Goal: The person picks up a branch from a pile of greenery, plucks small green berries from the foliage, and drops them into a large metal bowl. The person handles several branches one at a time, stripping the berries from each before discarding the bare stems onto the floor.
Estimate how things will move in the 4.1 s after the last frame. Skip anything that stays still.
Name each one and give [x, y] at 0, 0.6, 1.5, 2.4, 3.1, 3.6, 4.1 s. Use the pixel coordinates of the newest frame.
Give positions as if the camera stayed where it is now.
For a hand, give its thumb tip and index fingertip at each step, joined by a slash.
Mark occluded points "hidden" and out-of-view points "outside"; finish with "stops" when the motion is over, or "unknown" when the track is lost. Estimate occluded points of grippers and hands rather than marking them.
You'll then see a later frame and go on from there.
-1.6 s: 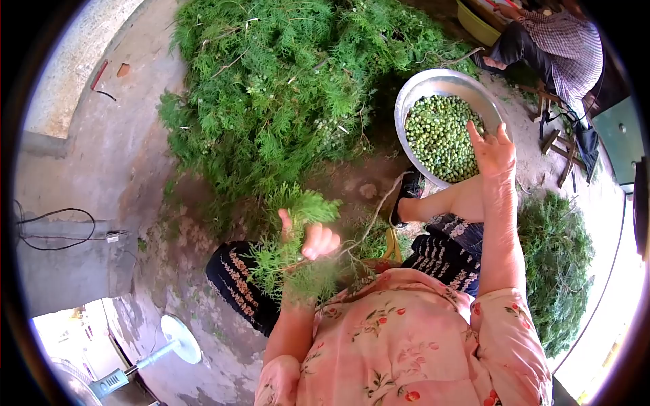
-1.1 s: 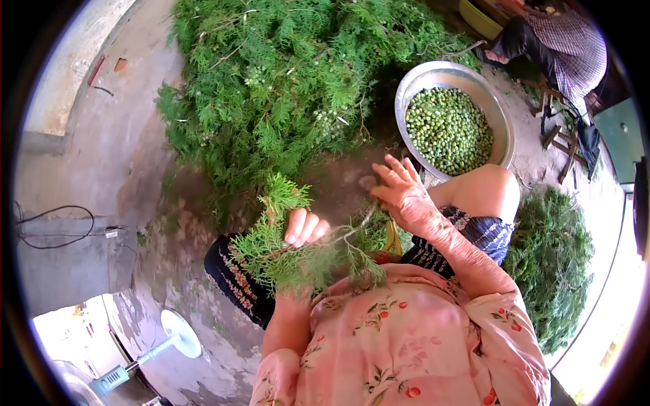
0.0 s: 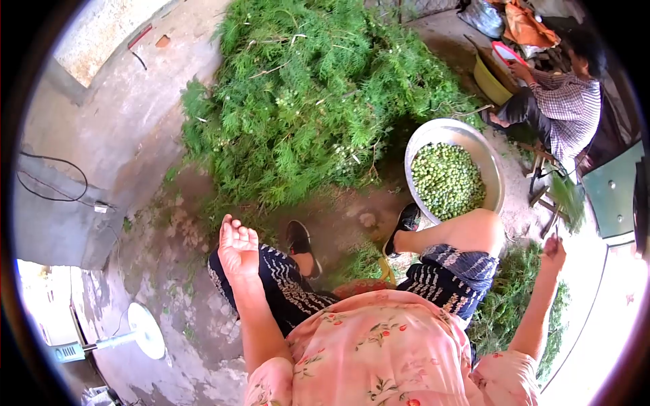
leafy cypress branches with berries: hidden hidden [289, 125] [285, 91] [306, 88] [264, 83] [247, 93]
left hand: [225, 224]/[228, 217] [221, 220]/[227, 210] [308, 109]/[313, 111] [253, 101]/[258, 97] [270, 105]/[272, 105] [257, 106]/[272, 96] [230, 101]/[241, 96]
right hand: [558, 239]/[556, 234] [516, 212]/[514, 204] [327, 116]/[324, 114] [312, 66]/[321, 62] [304, 82]/[310, 84] [270, 108]/[269, 99] [318, 70]/[316, 68]

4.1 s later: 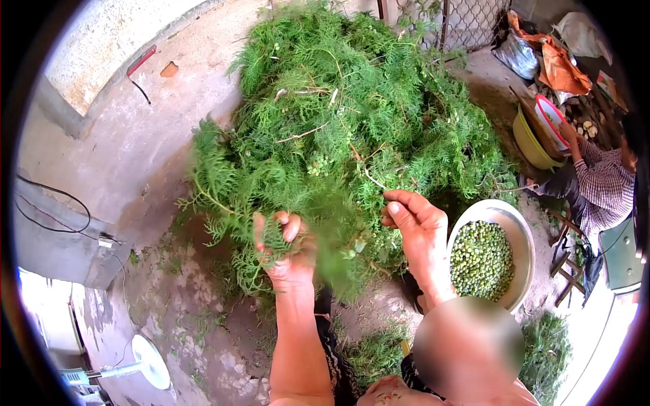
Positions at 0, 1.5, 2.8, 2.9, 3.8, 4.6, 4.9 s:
leafy cypress branches with berries: [284, 225] [355, 196] [341, 212] [342, 211] [338, 213] [347, 216] [334, 216]
handful of small green berries: hidden hidden hidden hidden hidden [390, 231] [409, 210]
left hand: [257, 223]/[274, 220] [351, 235]/[363, 224] [379, 228]/[374, 218] [378, 228]/[375, 219] [364, 219]/[361, 218] [374, 229]/[372, 228] [350, 212]/[351, 214]
right hand: [392, 205]/[388, 196] [398, 195]/[409, 200] [378, 216]/[384, 203] [378, 219]/[384, 206] [389, 206]/[385, 212] [388, 209]/[381, 213] [423, 187]/[404, 195]

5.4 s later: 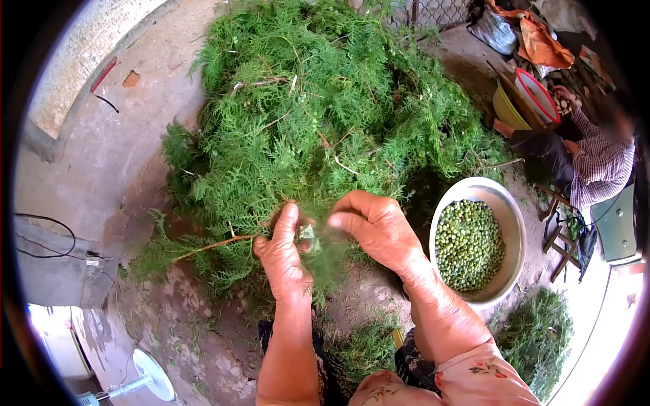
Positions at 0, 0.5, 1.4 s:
handful of small green berries: [374, 197] [378, 194] [340, 230]
right hand: [331, 219]/[338, 214] [381, 171]/[374, 183] [340, 208]/[335, 214]

